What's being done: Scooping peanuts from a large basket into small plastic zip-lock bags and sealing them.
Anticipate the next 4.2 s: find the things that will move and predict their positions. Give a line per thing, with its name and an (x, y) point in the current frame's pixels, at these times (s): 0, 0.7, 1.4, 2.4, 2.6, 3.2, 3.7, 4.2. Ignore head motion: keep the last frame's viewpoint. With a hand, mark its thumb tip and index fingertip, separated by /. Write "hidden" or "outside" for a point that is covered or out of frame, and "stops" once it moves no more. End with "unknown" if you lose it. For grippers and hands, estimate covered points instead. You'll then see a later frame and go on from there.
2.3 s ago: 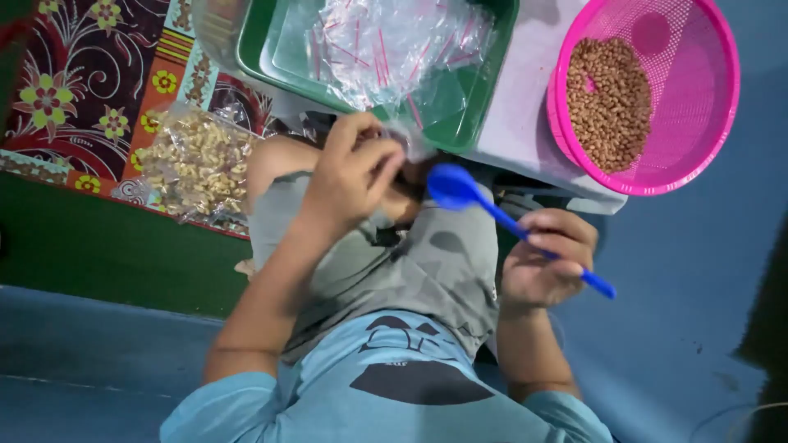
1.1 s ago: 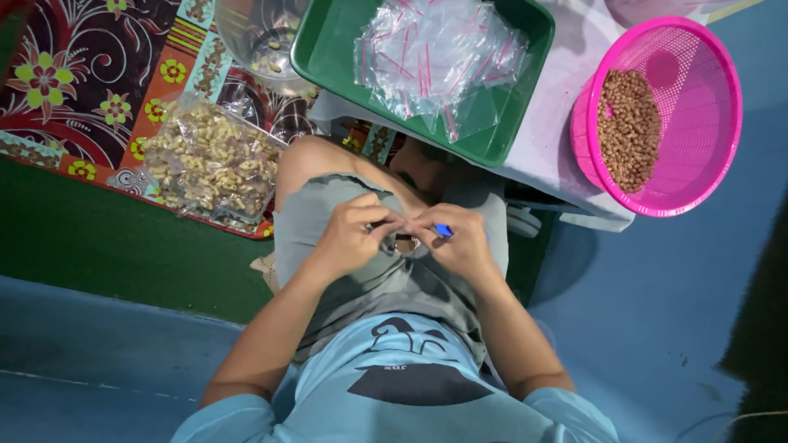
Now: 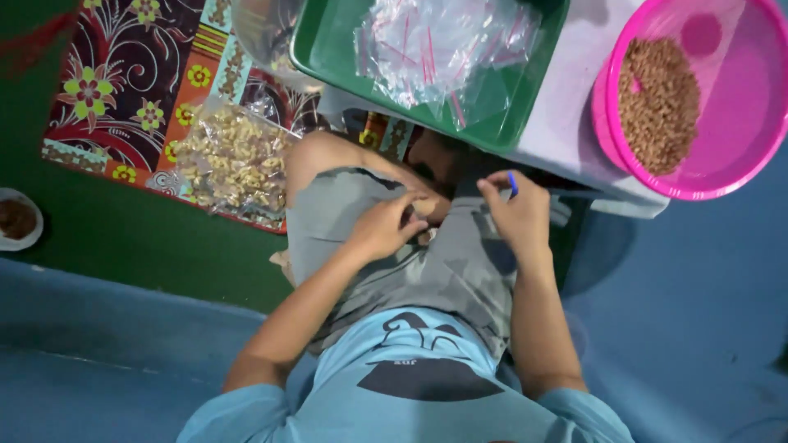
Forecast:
blue plastic spoon: (512, 186) (516, 230) (514, 227) (467, 238) (469, 242) (493, 245) (512, 260) (580, 260)
small clear zip-lock bag: hidden hidden hidden (443, 174) (442, 185) (428, 214) (444, 239) (475, 224)
left hand: (421, 226)/(423, 197) (436, 95)/(445, 73) (431, 71)/(424, 66) (437, 207)/(434, 206) (438, 214)/(431, 209) (420, 208)/(418, 211) (422, 239)/(457, 221) (452, 238)/(465, 220)
right hand: (482, 184)/(490, 184) (477, 187)/(486, 187) (471, 191)/(479, 187) (431, 203)/(441, 194) (439, 204)/(442, 198) (434, 220)/(441, 228) (460, 244)/(465, 244) (606, 237)/(588, 247)

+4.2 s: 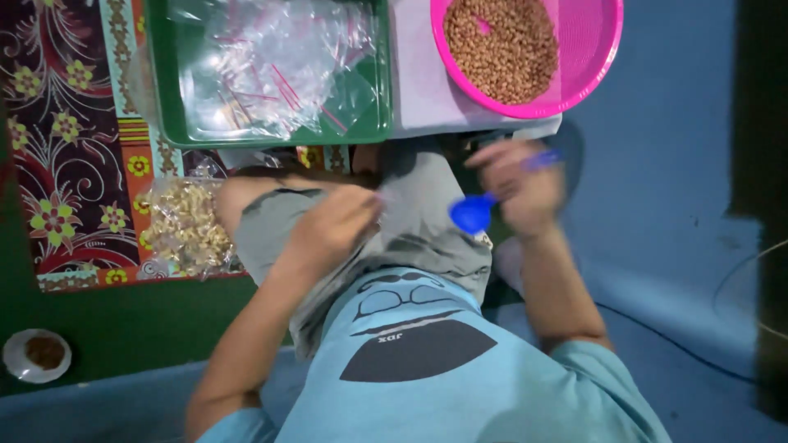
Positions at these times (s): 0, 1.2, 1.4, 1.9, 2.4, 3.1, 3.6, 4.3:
blue plastic spoon: (499, 196) (522, 71) (536, 69) (550, 62) (553, 68) (414, 117) (376, 138) (416, 203)
small clear zip-lock bag: (392, 201) (344, 169) (334, 174) (330, 176) (331, 175) (311, 111) (308, 118) (370, 214)
left hand: (377, 221)/(379, 201) (326, 192)/(321, 178) (319, 194)/(314, 182) (316, 196)/(312, 183) (317, 194)/(312, 182) (306, 123)/(297, 110) (301, 122)/(294, 106) (368, 210)/(366, 187)
right hand: (513, 165)/(501, 181) (555, 88)/(546, 79) (569, 89)/(560, 79) (580, 80)/(571, 70) (582, 84)/(571, 75) (463, 149)/(457, 129) (407, 188)/(403, 171) (383, 207)/(383, 204)

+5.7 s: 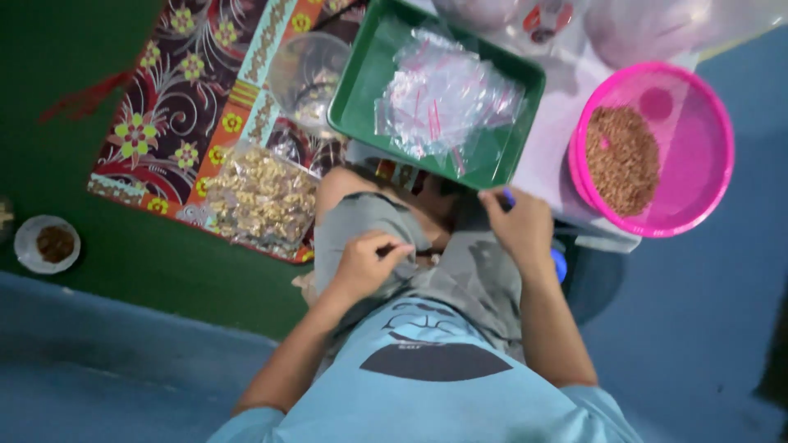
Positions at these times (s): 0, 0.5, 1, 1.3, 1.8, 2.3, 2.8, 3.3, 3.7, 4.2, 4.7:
blue plastic spoon: (539, 236) (523, 281) (525, 274) (518, 277) (495, 245) (496, 270) (486, 259) (464, 268) (466, 269) (473, 245) (482, 241)
small clear zip-lock bag: hidden hidden hidden (416, 133) (414, 216) (456, 253) (452, 224) (438, 233) (444, 243) (449, 220) (443, 235)
left hand: (408, 250)/(403, 248) (449, 137)/(447, 133) (434, 120)/(430, 120) (435, 133)/(420, 131) (411, 208)/(409, 208) (450, 252)/(445, 250) (435, 226)/(432, 215) (435, 241)/(434, 235) (440, 246)/(437, 244) (451, 240)/(447, 246) (431, 240)/(432, 243)
right hand: (486, 197)/(493, 196) (492, 241)/(497, 248) (495, 233)/(499, 239) (485, 236)/(490, 246) (472, 254)/(472, 238) (460, 252)/(460, 245) (467, 228)/(479, 222) (433, 248)/(443, 237) (446, 241)/(446, 237) (452, 244)/(455, 246) (474, 242)/(466, 241)

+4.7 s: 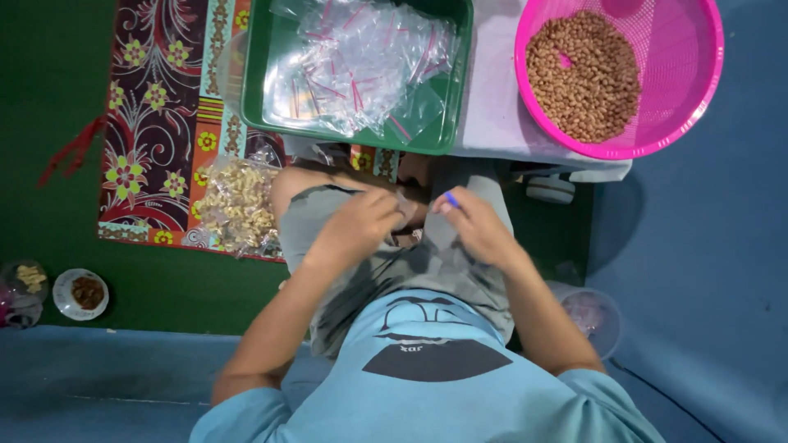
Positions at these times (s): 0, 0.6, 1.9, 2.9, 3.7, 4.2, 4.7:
blue plastic spoon: (453, 202) (616, 64) (557, 79) (503, 197) (464, 211) (455, 208) (471, 214)
small clear zip-lock bag: (405, 207) (374, 197) (396, 97) (407, 159) (410, 214) stops
left hand: (393, 216)/(395, 218) (369, 207)/(373, 194) (388, 97)/(381, 83) (408, 160)/(394, 158) (403, 215)/(402, 207) (405, 211)/(401, 212) (407, 205)/(404, 206)
right hand: (444, 205)/(436, 205) (649, 84)/(642, 71) (618, 118)/(604, 100) (583, 207)/(534, 201) (425, 213)/(425, 209) (422, 205)/(424, 205) (420, 209)/(421, 209)

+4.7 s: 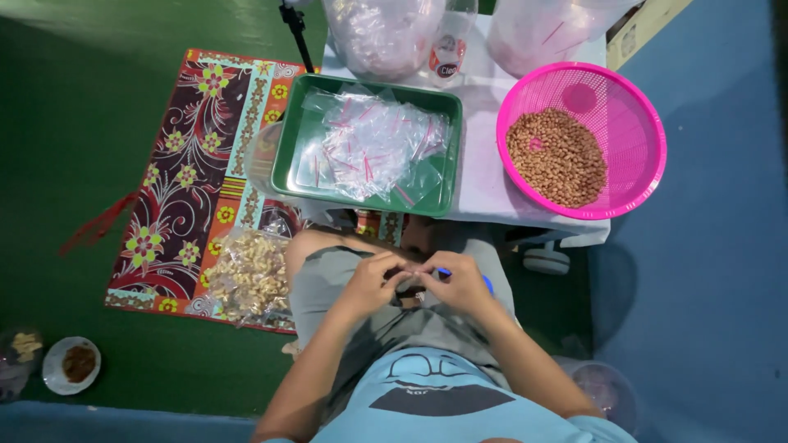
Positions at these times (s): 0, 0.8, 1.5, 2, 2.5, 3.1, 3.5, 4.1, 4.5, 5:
blue plastic spoon: (465, 279) (563, 100) (578, 343) (597, 346) (626, 351) (473, 298) (438, 301) (454, 306) (457, 300) (469, 308)
small clear zip-lock bag: hidden hidden hidden hidden hidden hidden (408, 193) (425, 247) (417, 277) (422, 270)
left hand: (409, 271)/(406, 272) (379, 262)/(374, 249) (382, 273)/(373, 268) (401, 260)/(403, 256) (405, 213)/(386, 200) (393, 213)/(391, 201) (400, 197)/(397, 197) (421, 263)/(415, 259) (413, 289)/(393, 246) (411, 278)/(402, 271)
right hand: (421, 276)/(421, 275) (533, 39)/outside (710, 387)/(703, 405) unknown

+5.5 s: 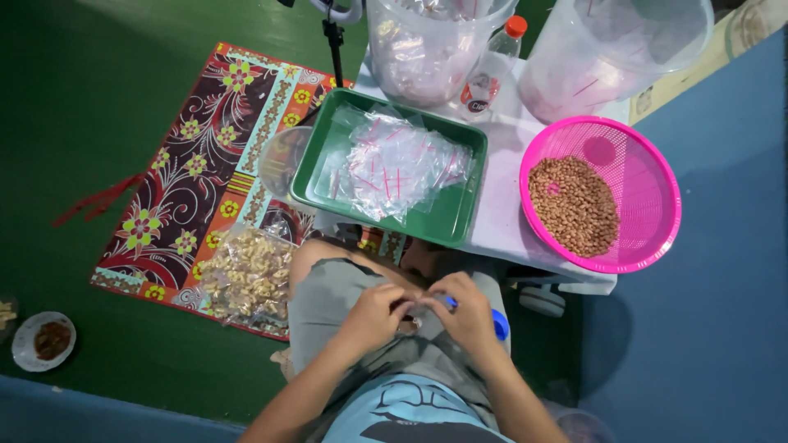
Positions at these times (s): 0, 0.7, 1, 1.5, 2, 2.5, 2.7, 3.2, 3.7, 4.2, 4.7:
blue plastic spoon: (478, 315) (448, 305) (479, 329) (583, 250) (562, 214) (556, 220) (556, 222) (569, 222) (578, 221) (489, 222) (446, 229)
small clear zip-lock bag: (416, 304) (420, 304) (421, 308) (402, 267) (392, 260) (396, 252) (400, 251) (395, 247) (395, 238) (406, 207) (400, 205)
left hand: (410, 303)/(412, 303) (414, 302)/(408, 301) (415, 328)/(418, 316) (391, 281)/(392, 273) (378, 276)/(382, 266) (382, 267)/(385, 257) (383, 266)/(387, 256) (383, 261)/(385, 251) (383, 252)/(386, 244) (398, 215)/(399, 205) (398, 211)/(391, 203)
right hand: (423, 302)/(428, 293) (424, 309)/(429, 309) (427, 314)/(436, 313) (667, 287)/(632, 272) (575, 229)/(574, 222) (578, 239)/(574, 229) (576, 241)/(572, 232) (590, 242)/(586, 231) (598, 244)/(594, 233) (531, 256)/(523, 242) (460, 281)/(463, 265)

